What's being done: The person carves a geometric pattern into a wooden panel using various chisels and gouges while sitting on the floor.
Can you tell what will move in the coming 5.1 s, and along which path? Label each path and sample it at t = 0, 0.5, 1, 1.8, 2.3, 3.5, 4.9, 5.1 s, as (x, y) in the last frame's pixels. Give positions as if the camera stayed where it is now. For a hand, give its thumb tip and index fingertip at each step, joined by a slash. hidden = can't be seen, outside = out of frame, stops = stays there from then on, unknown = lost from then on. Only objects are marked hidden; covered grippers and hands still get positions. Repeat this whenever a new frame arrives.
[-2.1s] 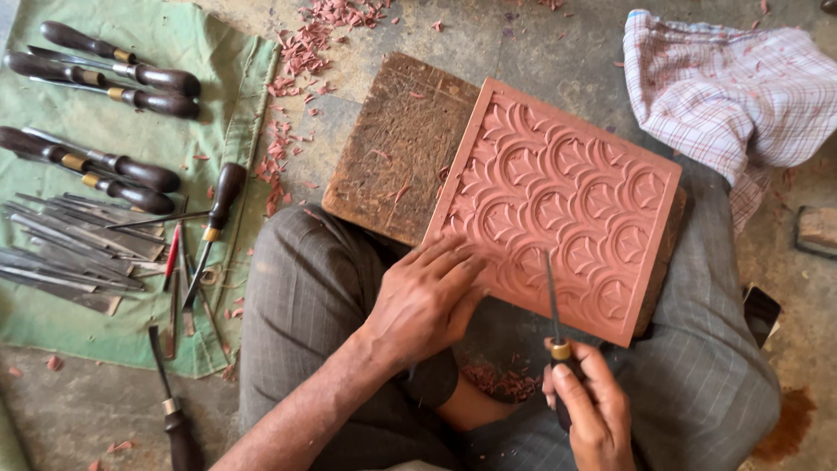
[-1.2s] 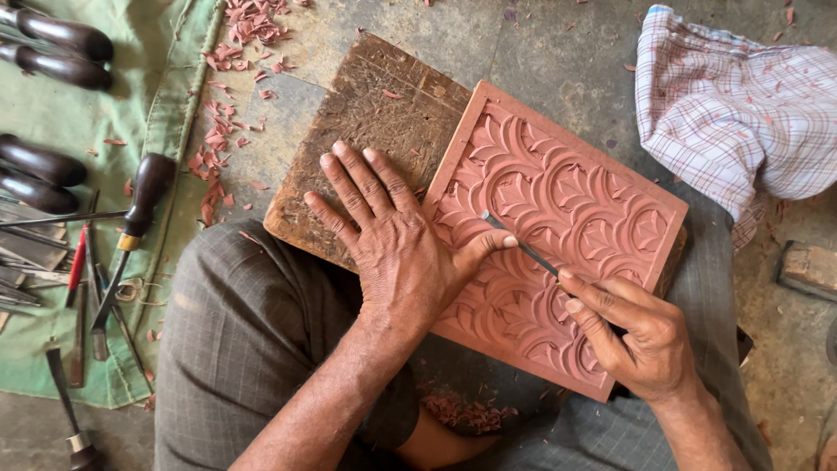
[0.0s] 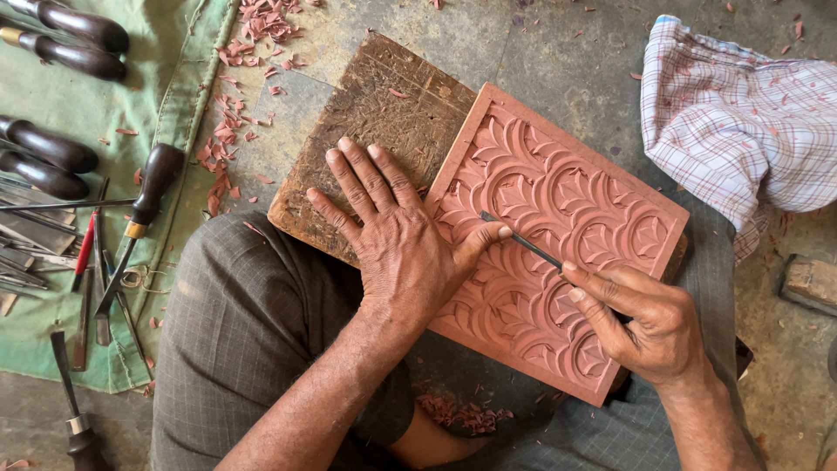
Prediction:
dark-handled chisel with brass ferrule: (565, 268) (563, 267) (561, 271) (560, 275) (561, 277) (554, 282) (556, 302) (545, 298)
left hand: (505, 229)/(372, 150) (505, 228)/(372, 148) (505, 228)/(375, 149) (511, 233)/(376, 146) (512, 232)/(378, 146) (513, 231)/(376, 144) (519, 252)/(381, 140) (516, 249)/(385, 139)
right hand: (576, 296)/(570, 265) (571, 296)/(569, 263) (569, 296)/(566, 264) (569, 304)/(565, 271) (569, 302)/(566, 271) (562, 302)/(564, 271) (560, 331)/(566, 292) (551, 320)/(555, 286)

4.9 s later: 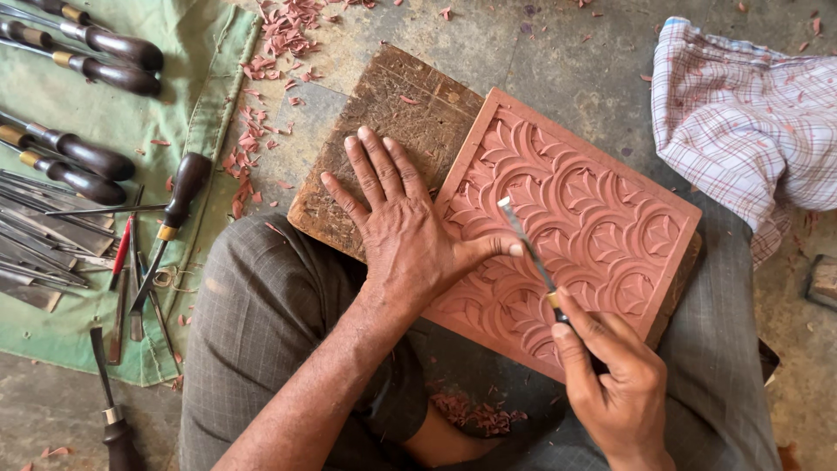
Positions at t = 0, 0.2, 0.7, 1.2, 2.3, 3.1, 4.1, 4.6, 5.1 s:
dark-handled chisel with brass ferrule: (555, 298) (544, 294) (542, 294) (535, 287) (530, 292) (524, 292) (521, 288) (514, 289) (516, 280)
left hand: (517, 250)/(383, 143) (515, 247)/(386, 142) (514, 239)/(384, 141) (509, 233)/(385, 139) (509, 238)/(386, 139) (506, 243)/(386, 139) (504, 237)/(386, 139) stops
right hand: (559, 327)/(564, 287) (550, 317)/(553, 282) (547, 315)/(551, 282) (539, 304)/(544, 272) (537, 312)/(542, 281) (527, 314)/(535, 282) (527, 308)/(535, 275) (520, 311)/(527, 279) (523, 301)/(530, 265)

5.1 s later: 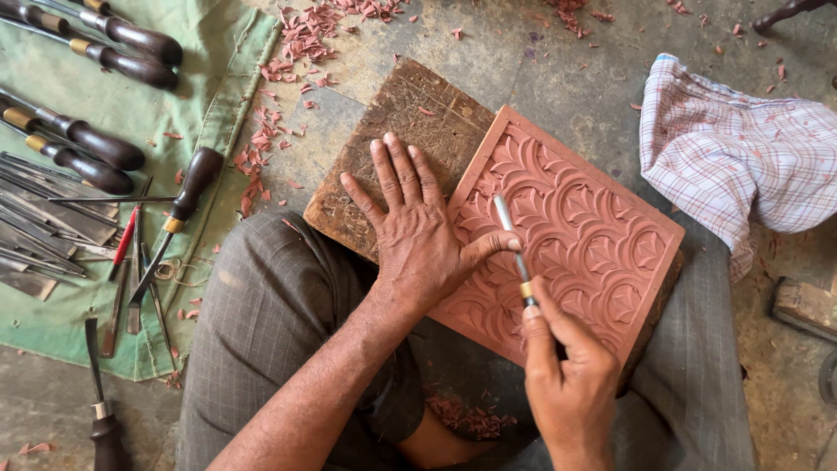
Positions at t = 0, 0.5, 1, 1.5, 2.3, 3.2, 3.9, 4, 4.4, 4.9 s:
dark-handled chisel with brass ferrule: (527, 289) (520, 293) (534, 264) (536, 313) (525, 301) (512, 289) (534, 281) (557, 282) (600, 244) (612, 233)
left hand: (515, 247)/(407, 148) (513, 246)/(409, 148) (512, 236)/(406, 146) (518, 261)/(411, 146) (517, 248)/(414, 147) (509, 232)/(414, 147) (510, 234)/(413, 145) (514, 233)/(415, 145) (564, 197)/(441, 116) (568, 191)/(447, 116)
right hand: (533, 310)/(540, 276) (526, 314)/(531, 284) (537, 291)/(544, 257) (540, 337)/(548, 300) (525, 323)/(532, 292) (515, 311)/(524, 282) (536, 307)/(548, 276) (560, 307)/(570, 275) (609, 266)/(612, 234) (623, 253)/(622, 225)

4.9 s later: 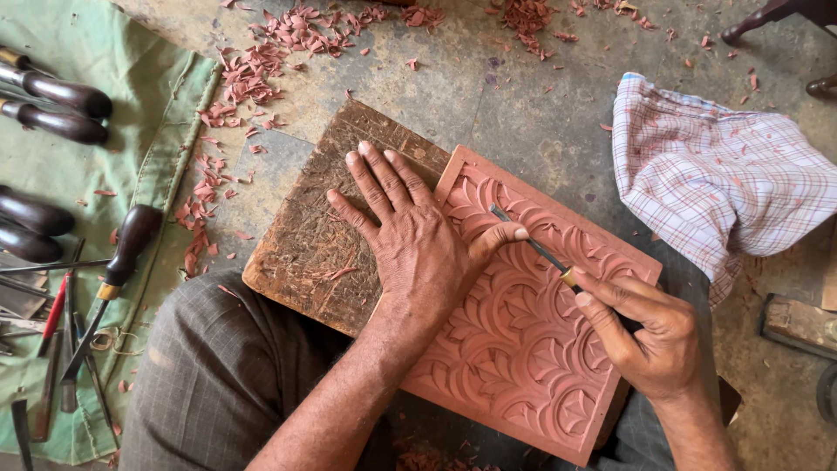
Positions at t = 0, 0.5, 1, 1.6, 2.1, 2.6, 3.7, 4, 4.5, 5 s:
dark-handled chisel with brass ferrule: (570, 277) (569, 277) (566, 279) (564, 278) (561, 280) (556, 278) (562, 271) (547, 284) (543, 282) (535, 271)
left hand: (522, 236)/(390, 159) (521, 235)/(390, 157) (520, 234)/(389, 155) (519, 234)/(391, 157) (516, 229)/(389, 156) (515, 227)/(390, 155) (521, 241)/(388, 154) (517, 240)/(385, 141) stops
right hand: (583, 299)/(580, 270) (581, 298)/(578, 271) (580, 300)/(577, 274) (579, 296)/(577, 270) (574, 297)/(571, 270) (568, 295)/(569, 269) (572, 293)/(572, 262) (559, 304)/(559, 274) (554, 300)/(555, 270) (544, 295)/(547, 261)

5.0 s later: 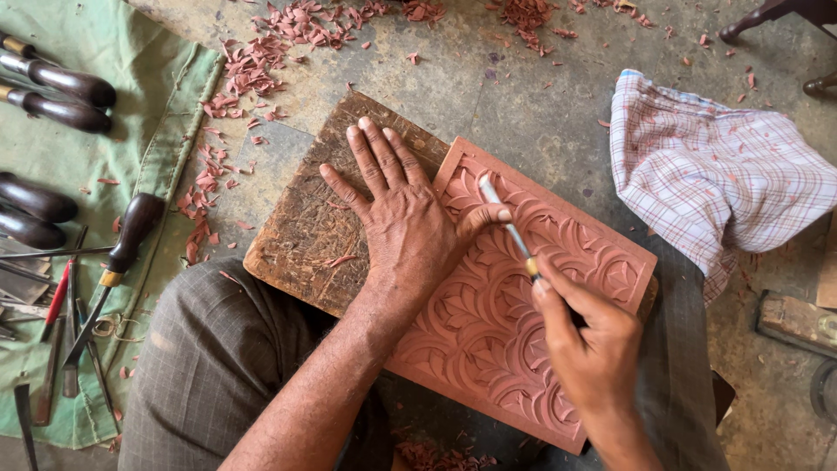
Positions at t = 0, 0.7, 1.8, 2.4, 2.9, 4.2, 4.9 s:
dark-handled chisel with brass ferrule: (534, 266) (535, 278) (531, 277) (547, 261) (531, 279) (520, 263) (516, 276)
left hand: (509, 219)/(383, 135) (512, 231)/(388, 136) (508, 222)/(391, 137) (491, 197)/(388, 131) (481, 192)/(390, 129) (506, 222)/(403, 138) (507, 227)/(404, 138)
right hand: (542, 289)/(545, 255) (544, 302)/(544, 269) (540, 295)/(542, 263) (558, 286)/(565, 252) (541, 301)/(545, 270) (529, 285)/(533, 256) (524, 298)/(529, 268)

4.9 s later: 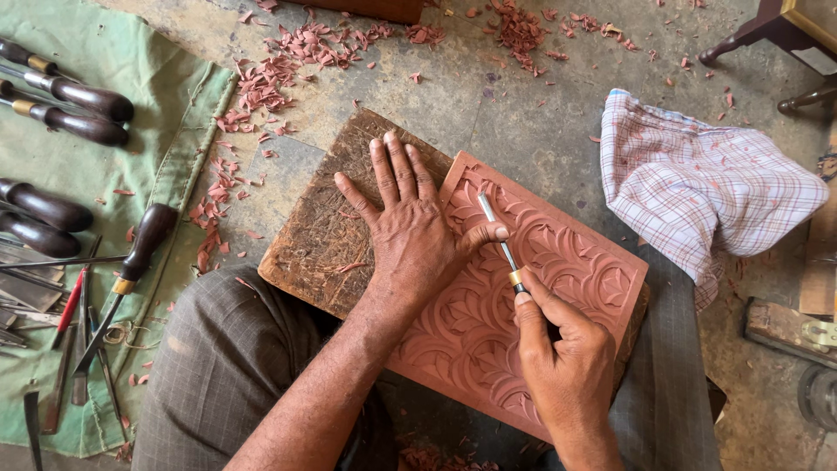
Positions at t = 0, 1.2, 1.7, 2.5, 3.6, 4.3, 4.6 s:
dark-handled chisel with brass ferrule: (515, 277) (500, 274) (512, 281) (490, 280) (512, 269) (493, 275) (491, 273)
left hand: (506, 232)/(409, 148) (500, 224)/(405, 148) (499, 235)/(405, 119) (499, 242)/(416, 125) stops
right hand: (523, 299)/(527, 270) (501, 296)/(509, 267) (508, 311)/(523, 273) (486, 305)/(497, 276) (507, 301)/(518, 265) (490, 302)/(500, 268) (490, 298)/(499, 266)

